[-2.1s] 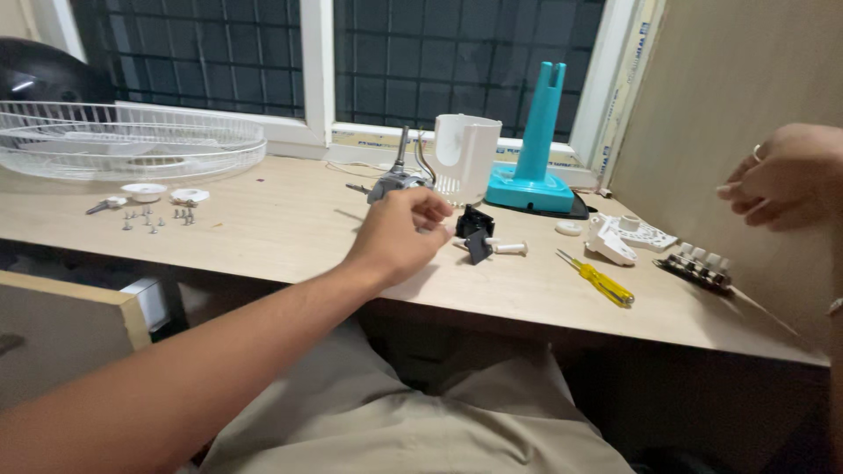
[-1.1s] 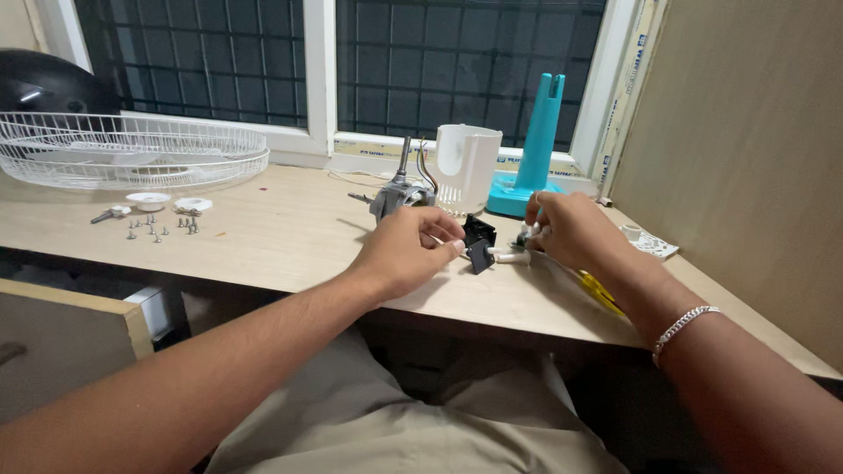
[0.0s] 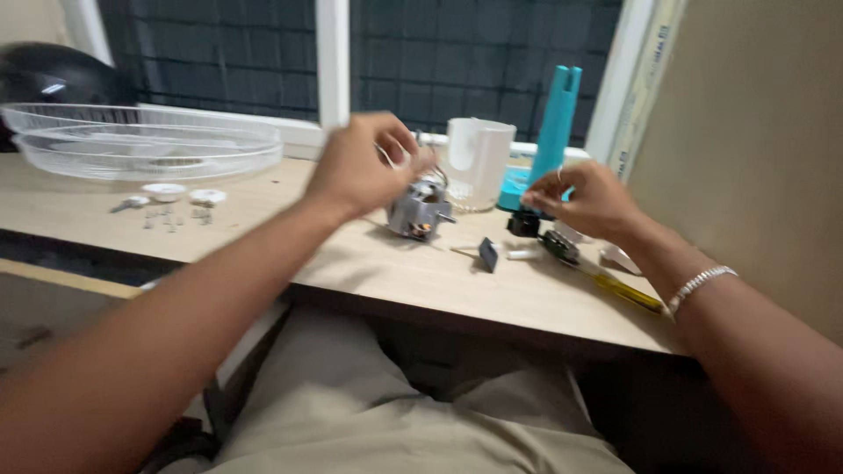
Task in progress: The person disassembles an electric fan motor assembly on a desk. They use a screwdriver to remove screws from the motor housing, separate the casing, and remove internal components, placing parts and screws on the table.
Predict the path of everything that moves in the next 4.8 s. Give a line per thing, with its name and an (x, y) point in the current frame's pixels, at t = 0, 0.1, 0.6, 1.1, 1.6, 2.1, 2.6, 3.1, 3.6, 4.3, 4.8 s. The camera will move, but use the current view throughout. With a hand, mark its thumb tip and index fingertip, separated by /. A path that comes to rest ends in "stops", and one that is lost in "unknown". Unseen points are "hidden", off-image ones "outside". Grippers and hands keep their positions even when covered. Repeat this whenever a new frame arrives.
grey fan motor: (419, 208) (417, 203) (424, 203) (426, 181) stops
flat black gearbox cover: (487, 254) (487, 254) (492, 246) (489, 230) (527, 191) (511, 202) (495, 205) (493, 208) (493, 205) (495, 196) (473, 214)
thin white gear shaft: (464, 250) (464, 250) (464, 250) (474, 233) (473, 211) (463, 217) (456, 215) (457, 207) (453, 215) (473, 211) (461, 219)
white cylindrical oscillation knob: (523, 254) (523, 254) (523, 254) (523, 254) (523, 254) (523, 254) (523, 254) (523, 254) (523, 254) (523, 254) (520, 235)
left hand: (432, 174)/(411, 164) (435, 211)/(416, 183) (408, 212)/(416, 192) (468, 241)/(473, 219) (459, 223)/(463, 194) (459, 214)/(460, 178) (452, 211)/(462, 184) (431, 213)/(459, 189) (456, 211)/(459, 188) (462, 224)/(457, 188) (457, 223)/(462, 190)
right hand: (522, 201)/(523, 194) (519, 211)/(517, 204) (487, 260)/(496, 205) (483, 252)/(477, 217) (546, 179)/(527, 179) (531, 195)/(508, 193) (514, 199)/(500, 207) (512, 201)/(498, 208) (513, 199)/(500, 203) (510, 204)/(500, 196) (484, 238)/(477, 220)

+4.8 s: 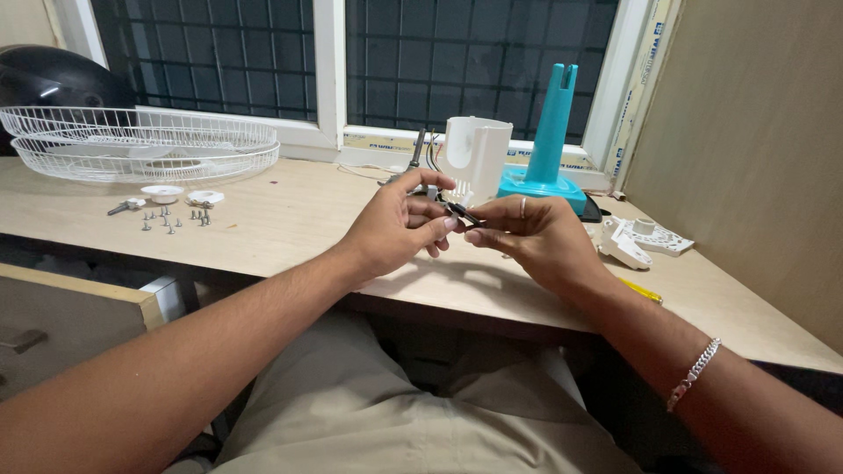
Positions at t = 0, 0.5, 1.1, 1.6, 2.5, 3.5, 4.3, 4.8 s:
flat black gearbox cover: (462, 213) (461, 201) (457, 216) (464, 225) (450, 240) (464, 217) stops
white cylindrical oscillation knob: (510, 234) (506, 217) (499, 208) (488, 212) (471, 225) (485, 209) stops
left hand: (448, 223)/(452, 190) (441, 205)/(446, 190) (438, 208)/(451, 200) (445, 215)/(458, 207) (440, 226)/(454, 219) (397, 159)/(442, 199) (441, 197)/(440, 216) (448, 207)/(448, 216)
right hand: (475, 238)/(467, 220) (505, 227)/(501, 217) (498, 217)/(495, 207) (495, 220)/(483, 205) (493, 225)/(473, 212) (497, 213)/(512, 186) (493, 212)/(508, 177) (496, 212)/(511, 178)

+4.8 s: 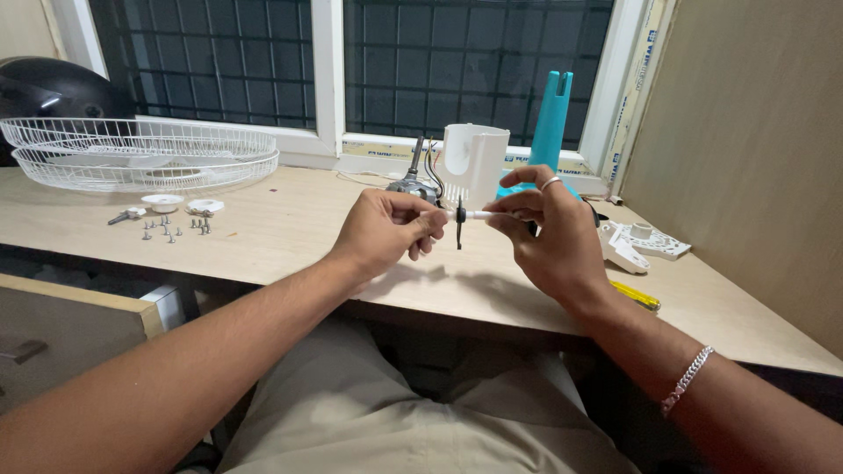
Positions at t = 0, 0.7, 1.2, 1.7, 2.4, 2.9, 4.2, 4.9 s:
left hand: (444, 215)/(445, 223) (437, 192)/(427, 246) (445, 212)/(439, 232) (448, 217)/(445, 213) (442, 200)/(435, 232) (438, 193)/(424, 236) (444, 201)/(436, 234) (431, 191)/(417, 234)
right hand: (492, 218)/(506, 185) (492, 218)/(504, 192) (493, 216)/(506, 190) (495, 216)/(508, 192) (491, 216)/(506, 192) (489, 215)/(506, 192) (491, 219)/(506, 198) (471, 232)/(487, 202)

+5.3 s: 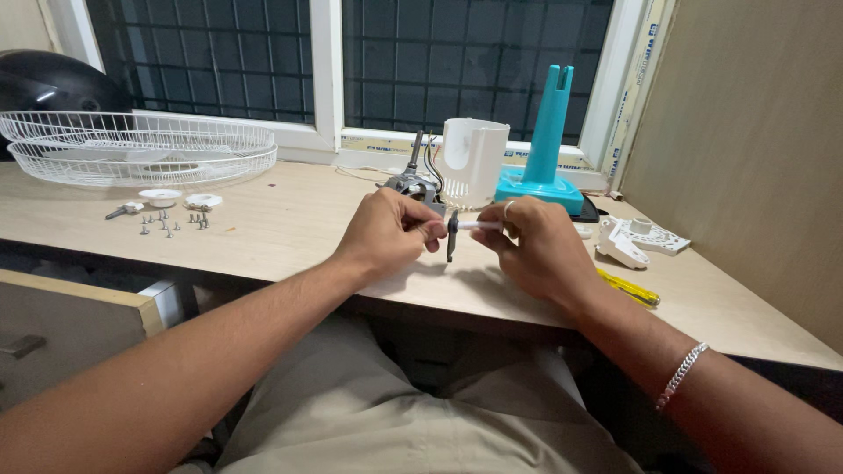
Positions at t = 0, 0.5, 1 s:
left hand: (439, 225)/(445, 230) (449, 222)/(449, 229) (442, 196)/(425, 242)
right hand: (473, 230)/(477, 220) (482, 211)/(484, 243) (474, 228)/(472, 220)

